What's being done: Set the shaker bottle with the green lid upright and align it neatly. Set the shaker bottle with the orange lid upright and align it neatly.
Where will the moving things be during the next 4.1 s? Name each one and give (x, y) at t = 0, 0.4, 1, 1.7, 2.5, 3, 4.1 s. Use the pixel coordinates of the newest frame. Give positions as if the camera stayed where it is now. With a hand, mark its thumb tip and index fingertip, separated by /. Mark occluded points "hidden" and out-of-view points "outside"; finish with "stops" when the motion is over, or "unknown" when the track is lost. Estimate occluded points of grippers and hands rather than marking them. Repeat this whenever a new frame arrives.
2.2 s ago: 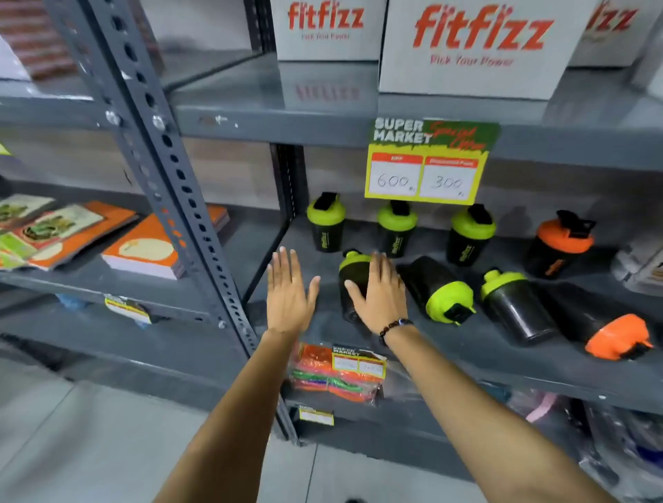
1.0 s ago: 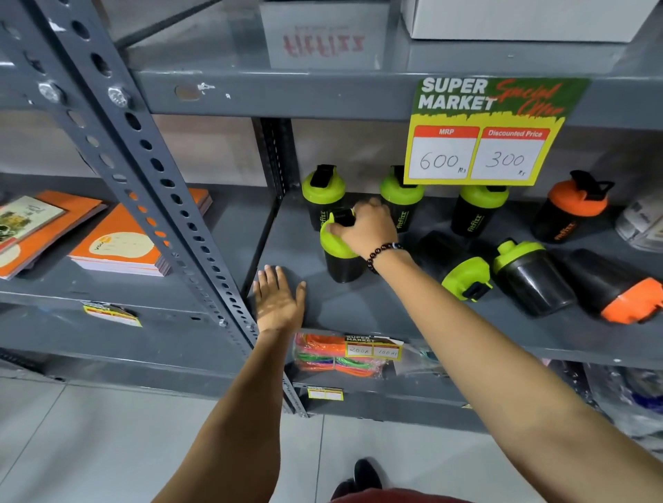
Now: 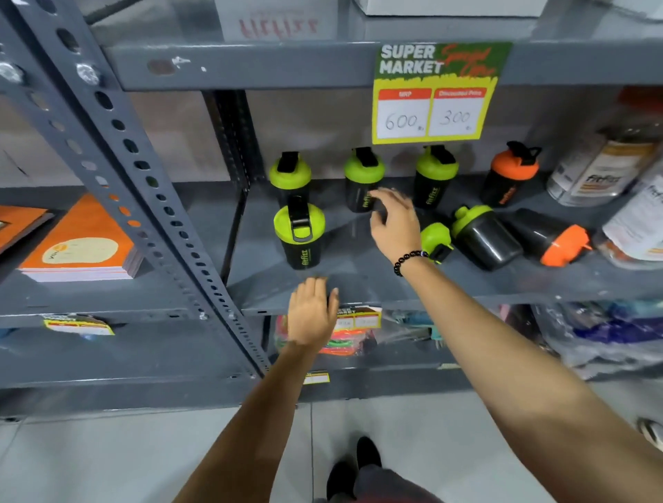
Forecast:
green-lidded black shaker bottle: (431, 239) (414, 233) (404, 211) (389, 226) stops
green-lidded black shaker bottle: (485, 235) (485, 235) (485, 235) (485, 235) (478, 227) (465, 208) (468, 223)
left hand: (333, 289)/(324, 286) (370, 273)/(352, 248) (369, 262)/(348, 241) (369, 263)/(348, 241) (441, 278)/(428, 257) (447, 268)/(423, 243) (448, 267)/(424, 243)
right hand: (378, 217)/(371, 196) (419, 266)/(442, 217) (399, 205)/(396, 181) (377, 200)/(397, 202) (471, 231)/(499, 217) (464, 229)/(476, 206) (491, 194)/(464, 183)

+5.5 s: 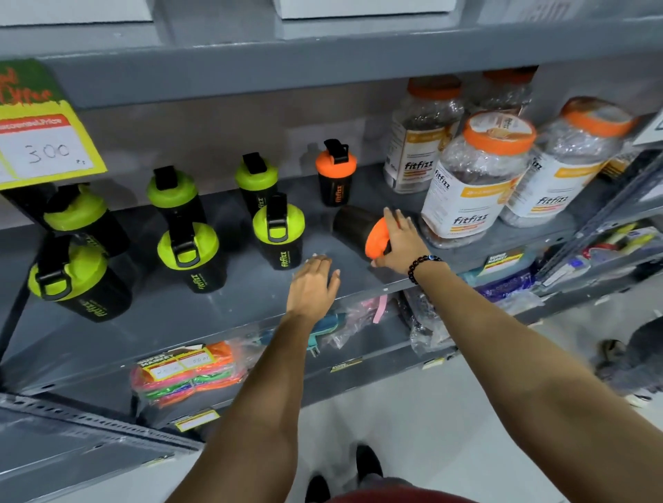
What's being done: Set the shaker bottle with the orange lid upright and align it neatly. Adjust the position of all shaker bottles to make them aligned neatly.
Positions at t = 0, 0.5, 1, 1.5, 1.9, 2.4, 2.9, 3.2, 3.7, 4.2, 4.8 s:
orange-lidded black shaker bottle: (365, 232) (362, 213) (359, 208) (354, 213) (357, 215) (355, 215) (358, 223) (359, 227) stops
left hand: (336, 270)/(328, 257) (351, 263)/(329, 242) (352, 262)/(330, 241) (351, 252)/(334, 232) (299, 186)/(257, 172) (304, 239)/(258, 211) (302, 243)/(258, 214) (307, 248)/(262, 220) (313, 248)/(253, 223) (253, 234)/(180, 197) (109, 267)/(41, 234)
right hand: (374, 264)/(388, 209) (363, 211)/(347, 188) (348, 188)/(366, 184) (344, 184)/(366, 178) (346, 168)/(371, 176) (350, 195)/(367, 184) (354, 204)/(365, 196) (357, 208)/(367, 200) (355, 204)/(377, 196) (298, 174)/(321, 155) (156, 256)/(203, 210)

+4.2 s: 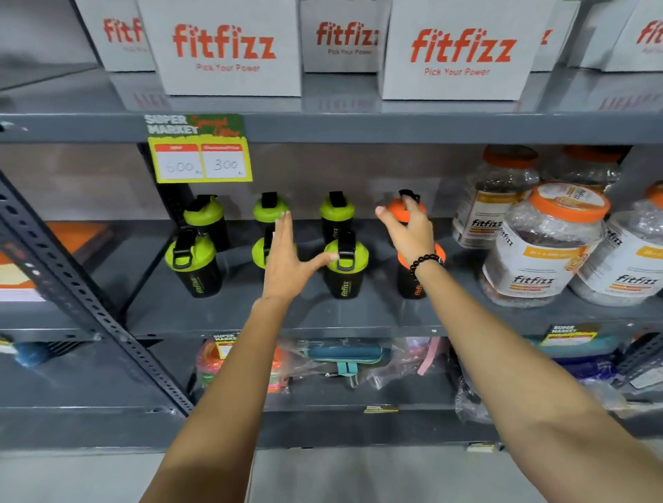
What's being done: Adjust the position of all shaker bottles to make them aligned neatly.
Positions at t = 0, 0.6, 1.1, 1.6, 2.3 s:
green-lidded black shaker bottle: (262, 254) (276, 263) (272, 265) (260, 269) (259, 270)
left hand: (327, 248)/(281, 212) (218, 254)/(184, 223) (206, 259)/(184, 230) (198, 263)/(176, 232) (200, 263)/(165, 231)
right hand: (373, 208)/(395, 198) (252, 253)/(292, 226) (252, 262)/(274, 238) (236, 267)/(258, 247) (230, 254)/(271, 239)

